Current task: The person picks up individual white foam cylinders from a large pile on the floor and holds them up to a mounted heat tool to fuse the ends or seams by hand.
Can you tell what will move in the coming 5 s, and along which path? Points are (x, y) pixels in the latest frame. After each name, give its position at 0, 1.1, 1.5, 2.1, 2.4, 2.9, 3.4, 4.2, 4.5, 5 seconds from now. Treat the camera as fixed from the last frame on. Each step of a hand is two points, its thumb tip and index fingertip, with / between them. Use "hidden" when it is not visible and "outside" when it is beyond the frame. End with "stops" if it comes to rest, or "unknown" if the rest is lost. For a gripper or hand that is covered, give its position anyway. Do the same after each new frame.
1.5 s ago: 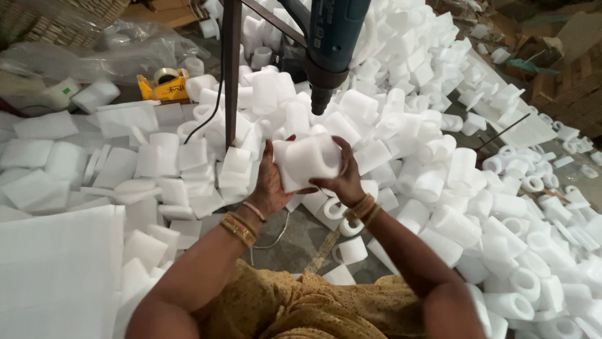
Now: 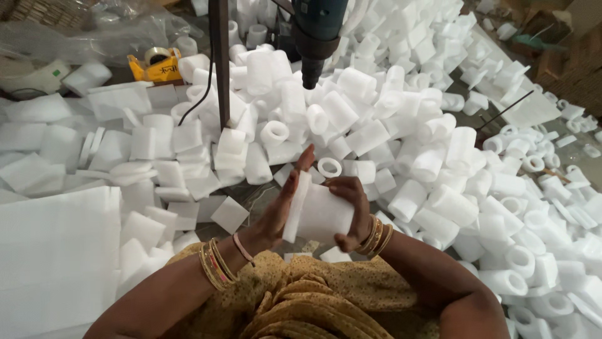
white foam cylinder: (326, 213) (311, 188) (309, 193) hidden hidden hidden hidden hidden hidden hidden
white foam square: (297, 206) (285, 187) (286, 194) hidden hidden hidden hidden hidden hidden hidden
white foam cylinder: (344, 205) (344, 205) (344, 205) (344, 205) (344, 205) (345, 204) (345, 159) (297, 158) (298, 149) (297, 115)
white foam square: (229, 215) (229, 215) (229, 215) (229, 215) (229, 215) (238, 211) (270, 164) (271, 186) (270, 168) (266, 132)
left hand: (296, 183)/(314, 149) (290, 157)/(302, 149) (280, 170)/(286, 164) (220, 221)/(212, 207) (230, 221)/(219, 197) (237, 225)/(236, 196) (263, 164)/(267, 150) (269, 150)/(279, 146) (262, 138)/(283, 141) (244, 103)/(285, 105)
right hand: (336, 233)/(336, 185) (327, 179)/(318, 163) (321, 188)/(316, 177) (381, 136)/(379, 138) (338, 209)/(346, 190) (341, 213)/(348, 205) (338, 162)/(357, 158) (285, 183)/(314, 131) (288, 164)/(307, 129) (289, 125)/(303, 87)

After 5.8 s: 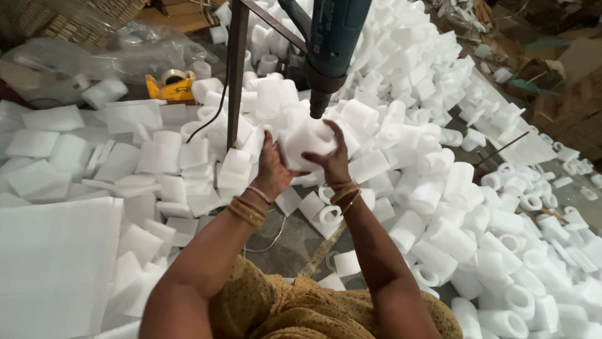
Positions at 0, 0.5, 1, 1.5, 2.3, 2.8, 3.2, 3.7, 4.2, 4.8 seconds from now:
white foam cylinder: (311, 144) (326, 199) (328, 219) (329, 217) (321, 225) (319, 210) (316, 212) hidden hidden hidden
white foam square: (285, 155) (300, 193) (305, 217) (306, 212) (302, 217) (296, 208) (292, 210) hidden hidden hidden
white foam cylinder: (346, 263) (346, 263) (346, 263) (346, 263) (346, 263) (346, 263) (346, 263) (346, 263) (346, 263) (310, 262)
left hand: (265, 129)/(294, 130) (298, 180)/(305, 152) (306, 197)/(310, 163) (302, 190)/(311, 159) (317, 196)/(332, 176) (310, 187)/(318, 169) (307, 185)/(312, 172) (278, 192)/(267, 184) (280, 199)/(274, 188) (262, 217)/(255, 204)
right hand: (302, 158)/(323, 123) (328, 227)/(338, 175) (340, 219)/(342, 193) (343, 208)/(334, 200) (322, 246)/(327, 220) (315, 233)/(324, 206) (326, 216)/(324, 191) (500, 142)/(486, 135) (355, 257)/(363, 235) (296, 257)/(301, 238)

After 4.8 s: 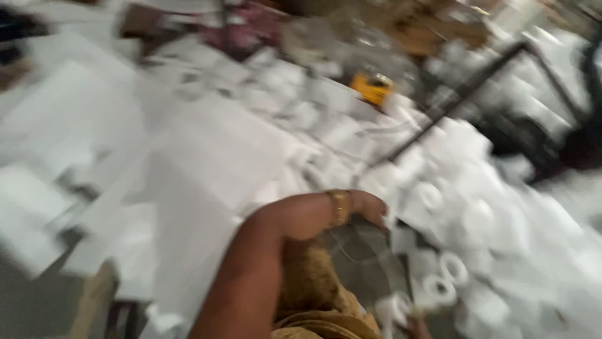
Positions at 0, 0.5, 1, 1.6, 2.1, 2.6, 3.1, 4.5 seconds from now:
white foam cylinder: (393, 309) hidden hidden (422, 238) (455, 216) (438, 223) (448, 205) (472, 188)
white foam square: hidden hidden hidden (381, 253) (401, 215) (387, 224) (416, 209) (436, 180)
left hand: (383, 232)/(383, 217) (382, 203)/(375, 195) (385, 210)/(380, 202) (373, 228)/(369, 217) (418, 216)/(394, 183) (414, 205)/(394, 186) (432, 188)/(450, 212) (429, 165)/(458, 192)

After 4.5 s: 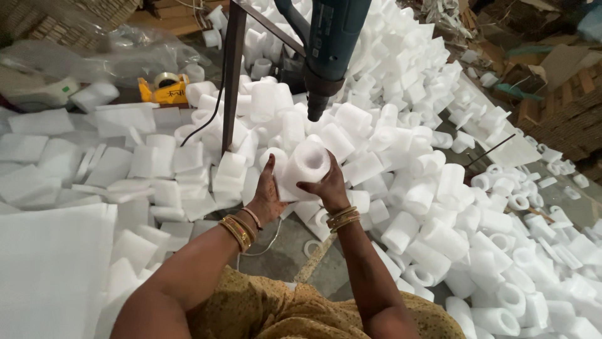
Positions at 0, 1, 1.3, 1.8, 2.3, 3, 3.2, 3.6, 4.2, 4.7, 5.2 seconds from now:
white foam cylinder: (307, 167) (308, 137) (306, 152) (309, 203) (335, 244) (338, 237) (339, 235) (334, 239) (319, 225) (317, 257) hidden
white foam square: (281, 179) (282, 151) (281, 164) (284, 199) (315, 231) (314, 232) (312, 229) (313, 229) (295, 223) (300, 255) hidden
left hand: (264, 154)/(296, 159) (267, 127)/(300, 131) (270, 137)/(296, 141) (276, 174)/(291, 165) (317, 228)/(328, 192) (313, 209)/(323, 179) (311, 207)/(323, 179) (315, 205)/(333, 182) (305, 198)/(315, 177) (292, 209)/(284, 202) (276, 229)/(266, 221)
right hand: (297, 184)/(316, 148) (305, 146)/(317, 114) (301, 163)/(318, 131) (310, 230)/(324, 178) (330, 271)/(344, 235) (353, 236)/(343, 210) (347, 246)/(346, 213) (336, 261)/(342, 230) (316, 250)/(316, 228) (326, 242)/(317, 231) (409, 168)/(407, 161)

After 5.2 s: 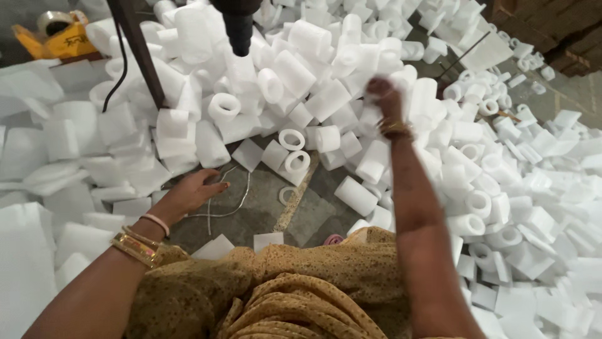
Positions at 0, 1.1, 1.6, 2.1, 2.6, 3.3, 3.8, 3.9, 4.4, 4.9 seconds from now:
white foam cylinder: (296, 164) (305, 154) (313, 162) (302, 127) (264, 162) (279, 150) (284, 151) (269, 152) (247, 172) (248, 164)
white foam square: (268, 241) (268, 241) (223, 211) (246, 146) (246, 178) (249, 183) (248, 188) (245, 184) (241, 167) (243, 159)
short white foam tube: (292, 139) (292, 139) (308, 146) (274, 125) (258, 144) (263, 154) (261, 159) (260, 153) (265, 175) (270, 197)
left hand: (228, 185)/(217, 174) (277, 234)/(285, 223) (225, 223)/(238, 200) (245, 152)/(229, 126) (254, 153)/(240, 121) (253, 157)/(246, 133) (246, 157)/(245, 137) (243, 154)/(244, 135) (230, 148)/(244, 129) (225, 143)/(248, 125)
right hand: (375, 91)/(374, 82) (297, 173)/(302, 165) (298, 174)/(312, 167) (296, 130)/(314, 128) (278, 142)/(296, 107) (303, 128)/(299, 122) (310, 122)/(302, 114) (301, 127)/(294, 116) (267, 148)/(275, 131) (260, 165)/(284, 109)

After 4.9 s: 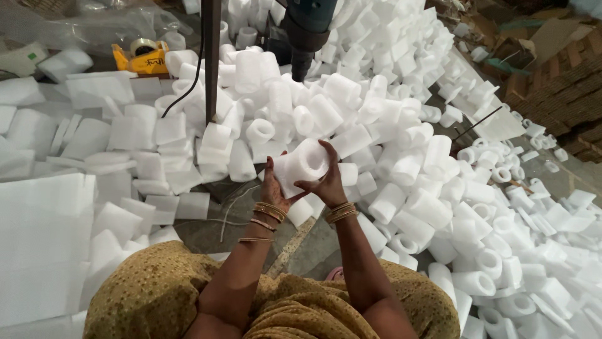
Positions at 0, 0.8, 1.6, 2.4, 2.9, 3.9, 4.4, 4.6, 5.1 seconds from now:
white foam cylinder: (305, 163) (296, 118) (297, 103) (350, 177) (367, 197) (340, 202) (319, 185) (313, 184) hidden
white foam square: (282, 176) (272, 132) (274, 124) (326, 173) (348, 184) (321, 192) (300, 184) (291, 183) hidden
left hand: (269, 162)/(287, 152) (254, 119)/(282, 113) (251, 105)/(283, 102) (320, 160)/(333, 131) (347, 195)/(353, 141) (324, 166)/(337, 148) (301, 160)/(304, 136) (298, 165)/(300, 143) (236, 221)/(229, 217)
right hand: (294, 184)/(321, 140) (289, 131)/(307, 99) (290, 110)/(309, 80) (349, 202)/(369, 154) (362, 213)/(378, 177) (341, 220)/(351, 185) (319, 205)/(323, 164) (315, 207)/(318, 164) (382, 190)/(374, 173)

